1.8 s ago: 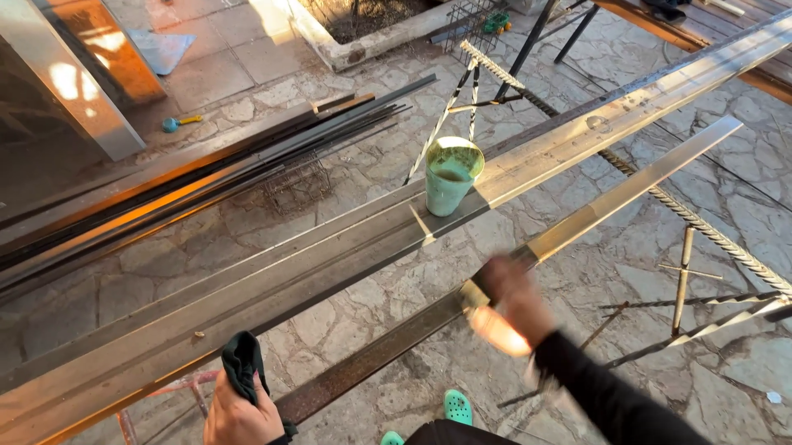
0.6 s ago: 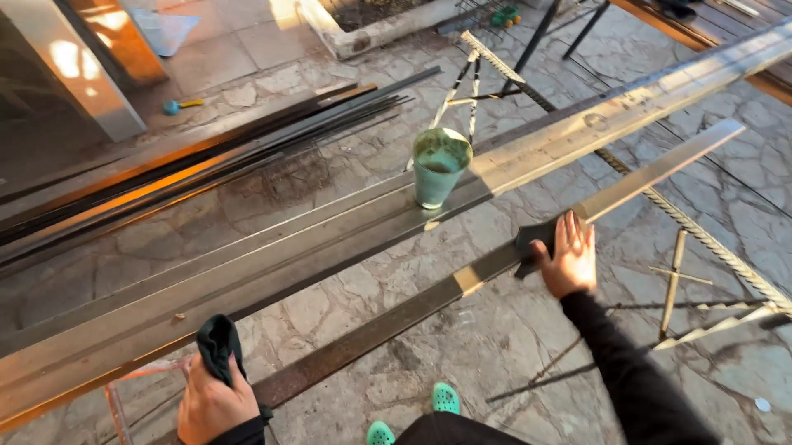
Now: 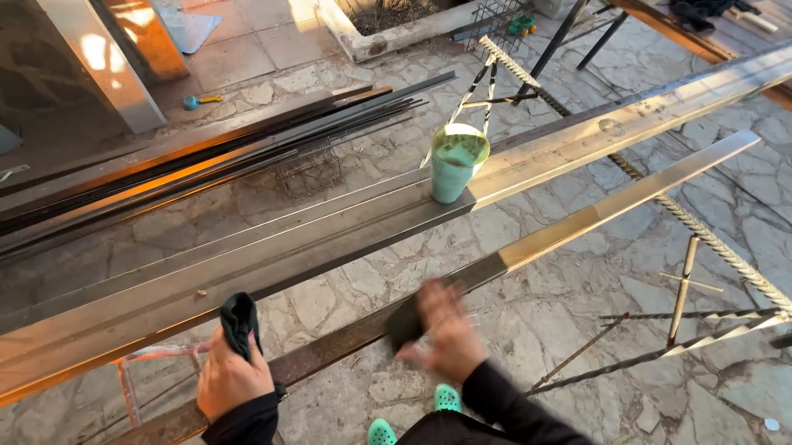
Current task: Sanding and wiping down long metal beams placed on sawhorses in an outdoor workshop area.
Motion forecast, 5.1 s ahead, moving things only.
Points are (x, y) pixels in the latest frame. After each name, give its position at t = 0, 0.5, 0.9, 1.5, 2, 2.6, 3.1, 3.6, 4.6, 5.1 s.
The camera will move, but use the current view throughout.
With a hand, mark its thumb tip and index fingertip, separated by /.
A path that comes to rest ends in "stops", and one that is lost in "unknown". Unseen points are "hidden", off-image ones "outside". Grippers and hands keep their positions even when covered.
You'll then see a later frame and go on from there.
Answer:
dark sandpaper sheet: (411, 318) (481, 277) (430, 308) (432, 311) (456, 286) (456, 286) (460, 276) (446, 285) (444, 294) (440, 292)
dark green cloth: (239, 323) (245, 322) (243, 322) (222, 342) (478, 337) (613, 234) (558, 218) (578, 253) (618, 202) (501, 263)
left hand: (247, 334)/(223, 326) (251, 334)/(227, 324) (253, 334)/(227, 322) (223, 339)/(211, 339) (488, 387)/(487, 332) (542, 320)/(500, 277) (480, 319)/(451, 290) (461, 331)/(434, 300) (440, 348)/(420, 310) (436, 350)/(419, 313)
right hand: (406, 345)/(432, 281) (455, 293)/(485, 253) (427, 327)/(443, 272) (421, 333)/(434, 261) (504, 378)/(492, 323) (622, 227)/(627, 219) (557, 222)/(556, 210) (606, 228)/(607, 225) (642, 176)/(641, 194) (520, 258)/(514, 244)

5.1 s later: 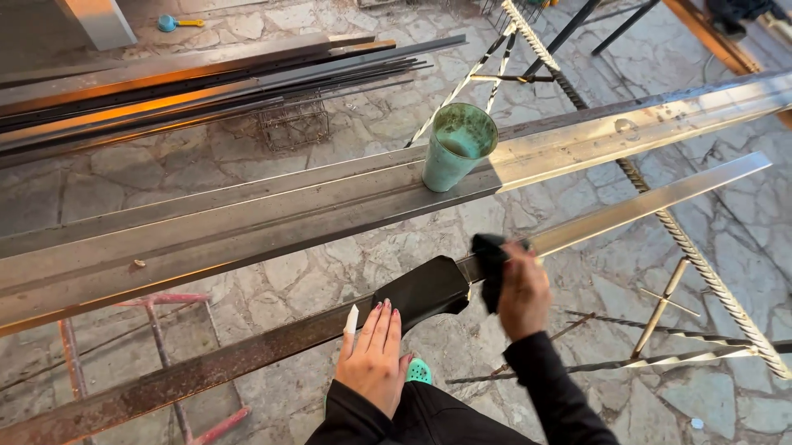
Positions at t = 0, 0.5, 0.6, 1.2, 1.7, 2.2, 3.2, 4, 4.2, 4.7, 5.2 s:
dark green cloth: (491, 266) (469, 294) (473, 299) (554, 330) (504, 358) (495, 421) outside outside outside outside outside
left hand: (409, 352)/(396, 311) (414, 350)/(394, 309) (416, 346)/(395, 307) (425, 345)/(401, 306) (489, 388)/(468, 354) (464, 444)/(458, 409) outside outside outside outside/(366, 418) outside
right hand: (513, 264)/(508, 247) (480, 297)/(474, 275) (484, 306)/(477, 283) (598, 303)/(567, 298) (545, 325)/(504, 312) (520, 376)/(471, 362) outside outside outside outside (403, 395)/(410, 364)

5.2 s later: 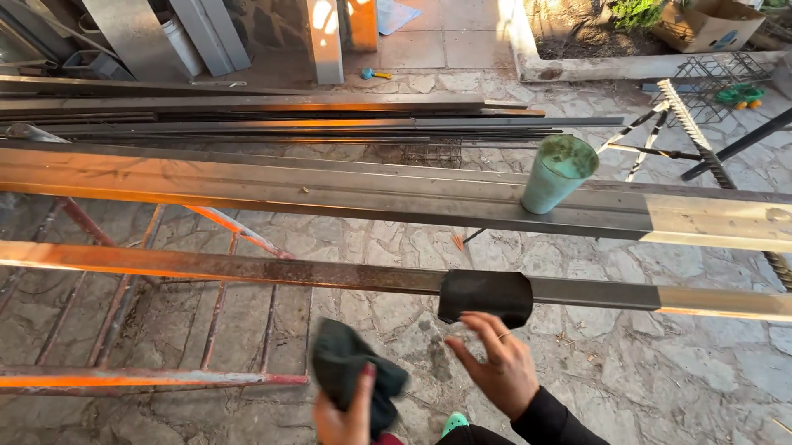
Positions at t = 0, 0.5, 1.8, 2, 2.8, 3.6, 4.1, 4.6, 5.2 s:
dark sandpaper sheet: (486, 295) (496, 296) (629, 148) (626, 160) (581, 160) (589, 153) (674, 137) (600, 285) (517, 292)
dark green cloth: (353, 368) (323, 232) (334, 235) (332, 233) stops
left hand: (372, 369)/(355, 376) (341, 245)/(314, 229) (340, 259)/(325, 235) (337, 255)/(324, 234) (337, 256)/(322, 238) stops
right hand: (446, 346)/(461, 323) (428, 304)/(458, 277) (672, 120)/(653, 113) (659, 119)/(643, 121) (587, 146)/(591, 123) (600, 124)/(591, 118) (730, 115)/(738, 109) (632, 276)/(633, 265) (495, 283)/(531, 262)

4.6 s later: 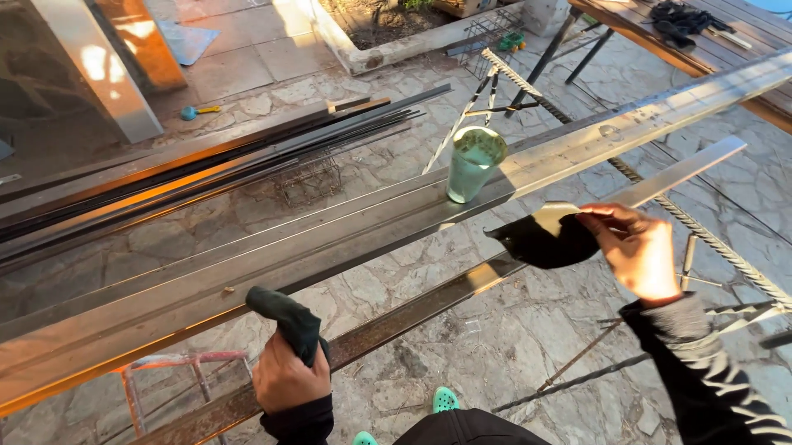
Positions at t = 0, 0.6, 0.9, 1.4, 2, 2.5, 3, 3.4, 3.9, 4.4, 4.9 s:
dark sandpaper sheet: (548, 237) (485, 272) (500, 293) (496, 262) (509, 270) (490, 253) (479, 296) (484, 294) (506, 264) (472, 294) (500, 287)
right hand: (583, 223)/(579, 214) (473, 279)/(488, 244) (472, 327)/(491, 265) (455, 300)/(484, 242) (466, 305)/(495, 249) (448, 282)/(479, 234) (448, 328)/(472, 262) (455, 319)/(470, 260) (465, 290)/(493, 240) (445, 319)/(465, 262) (462, 318)/(491, 261)

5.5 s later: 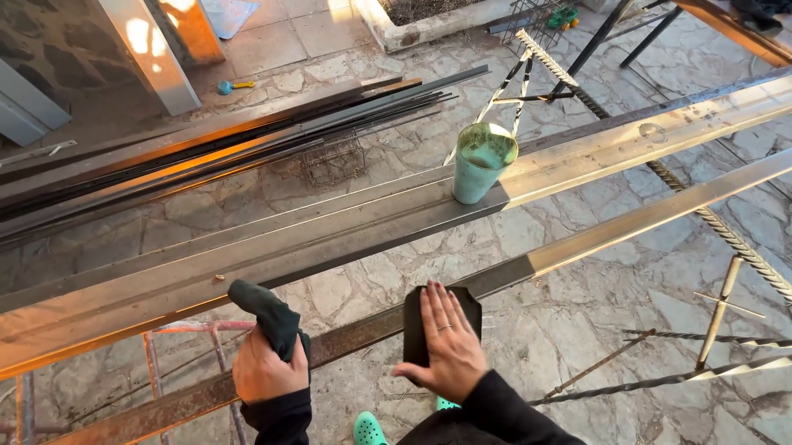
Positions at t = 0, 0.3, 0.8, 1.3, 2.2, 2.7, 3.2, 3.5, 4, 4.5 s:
dark sandpaper sheet: (438, 326) (448, 300) (474, 315) (518, 266) (477, 292) (473, 302) (447, 304) (456, 301) (396, 326) (428, 339)
right hand: (408, 344)/(439, 277) (416, 327)/(451, 269) (434, 349)/(471, 279) (474, 283)/(512, 238) (439, 307)/(481, 250) (428, 346)/(456, 278) (396, 353)/(430, 276) (401, 344)/(432, 280) (357, 368)/(385, 292) (390, 392)/(413, 304)

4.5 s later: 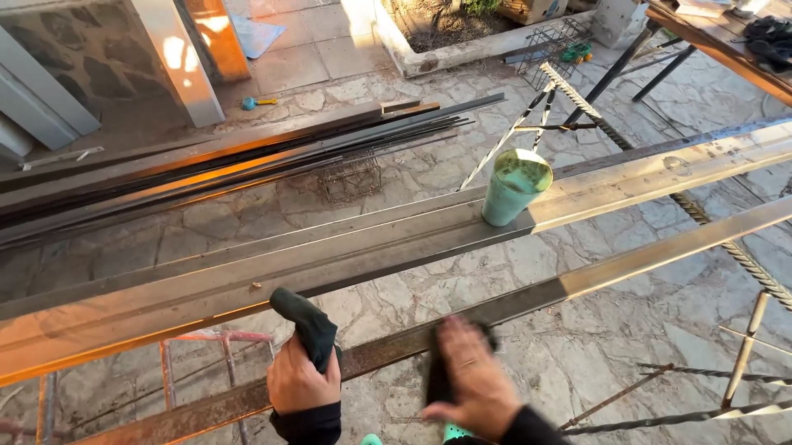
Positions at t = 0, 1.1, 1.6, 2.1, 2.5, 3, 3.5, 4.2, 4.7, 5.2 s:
dark sandpaper sheet: (458, 356) (490, 337) (469, 324) (476, 353) (502, 328) (456, 312) (467, 332) (474, 297) (476, 323) (486, 332)
right hand: (419, 408)/(444, 320) (447, 389)/(468, 310) (437, 375)/(457, 296) (451, 411)/(451, 323) (479, 353)/(468, 305) (408, 355)/(432, 285) (426, 346)/(456, 283) (431, 316)/(456, 288) (444, 318)/(445, 289) (457, 366)/(481, 298)

